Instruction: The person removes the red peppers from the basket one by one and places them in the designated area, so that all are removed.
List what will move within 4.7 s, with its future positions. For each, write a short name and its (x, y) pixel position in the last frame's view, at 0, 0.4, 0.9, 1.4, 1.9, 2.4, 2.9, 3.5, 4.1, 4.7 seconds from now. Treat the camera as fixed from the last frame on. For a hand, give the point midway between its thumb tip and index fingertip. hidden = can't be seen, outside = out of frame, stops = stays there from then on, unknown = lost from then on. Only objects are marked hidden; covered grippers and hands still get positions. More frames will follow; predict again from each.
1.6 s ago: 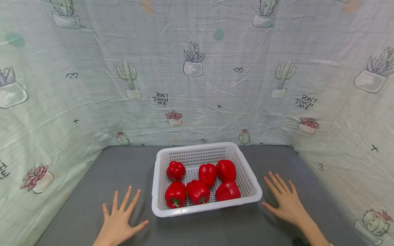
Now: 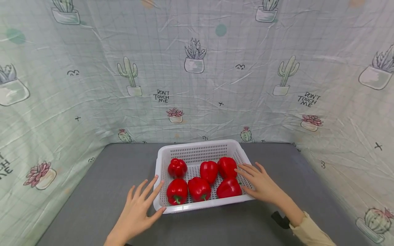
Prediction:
red bell pepper: (229, 189) (229, 189) (229, 189) (229, 189) (229, 187) (231, 183) (235, 177) (245, 173) (250, 160) (256, 151)
right hand: (238, 181) (234, 182) (231, 186) (231, 188) (231, 187) (232, 184) (235, 177) (240, 174) (246, 160) (254, 150)

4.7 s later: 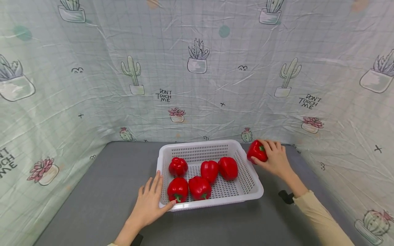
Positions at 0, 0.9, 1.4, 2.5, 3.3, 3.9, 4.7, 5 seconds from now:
right hand: (256, 150) (258, 146) (256, 148) (255, 147) (255, 147) (251, 146) (233, 159) (230, 162)

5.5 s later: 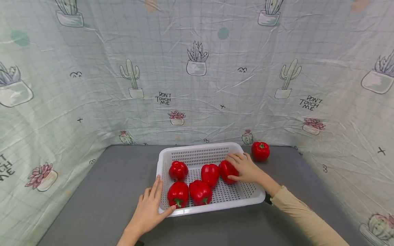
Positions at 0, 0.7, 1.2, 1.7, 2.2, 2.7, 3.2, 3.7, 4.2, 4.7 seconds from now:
red bell pepper: (229, 172) (228, 172) (229, 174) (230, 178) (230, 179) (230, 179) (234, 177) (239, 173) (250, 166) (263, 161)
right hand: (226, 169) (226, 171) (227, 172) (226, 179) (225, 181) (225, 179) (229, 177) (235, 174) (247, 167) (259, 162)

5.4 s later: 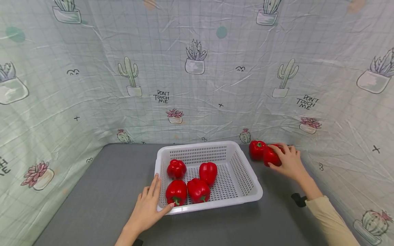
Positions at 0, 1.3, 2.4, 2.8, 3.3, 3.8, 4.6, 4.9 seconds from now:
right hand: (270, 156) (273, 151) (274, 150) (276, 149) (270, 150) (251, 159) (215, 184) (209, 186)

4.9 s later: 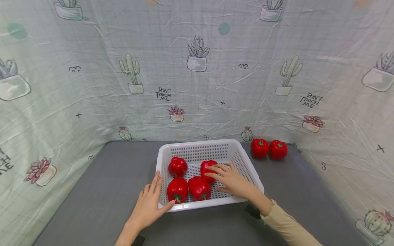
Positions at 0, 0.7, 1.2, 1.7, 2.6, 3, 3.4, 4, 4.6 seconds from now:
red bell pepper: (199, 189) (199, 189) (201, 191) (204, 190) (213, 178) (224, 179) (236, 178) (258, 169) (273, 163)
red bell pepper: (209, 170) (209, 170) (212, 168) (216, 170) stops
right hand: (210, 184) (202, 193) (201, 192) (201, 192) (212, 180) (221, 180) (234, 179) (259, 172) (273, 165)

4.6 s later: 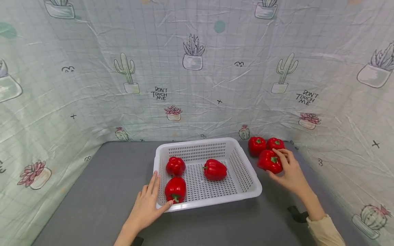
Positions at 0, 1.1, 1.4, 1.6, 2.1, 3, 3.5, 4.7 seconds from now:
right hand: (271, 163) (267, 160) (264, 159) (263, 159) (262, 159) (262, 160) (260, 157) (216, 152)

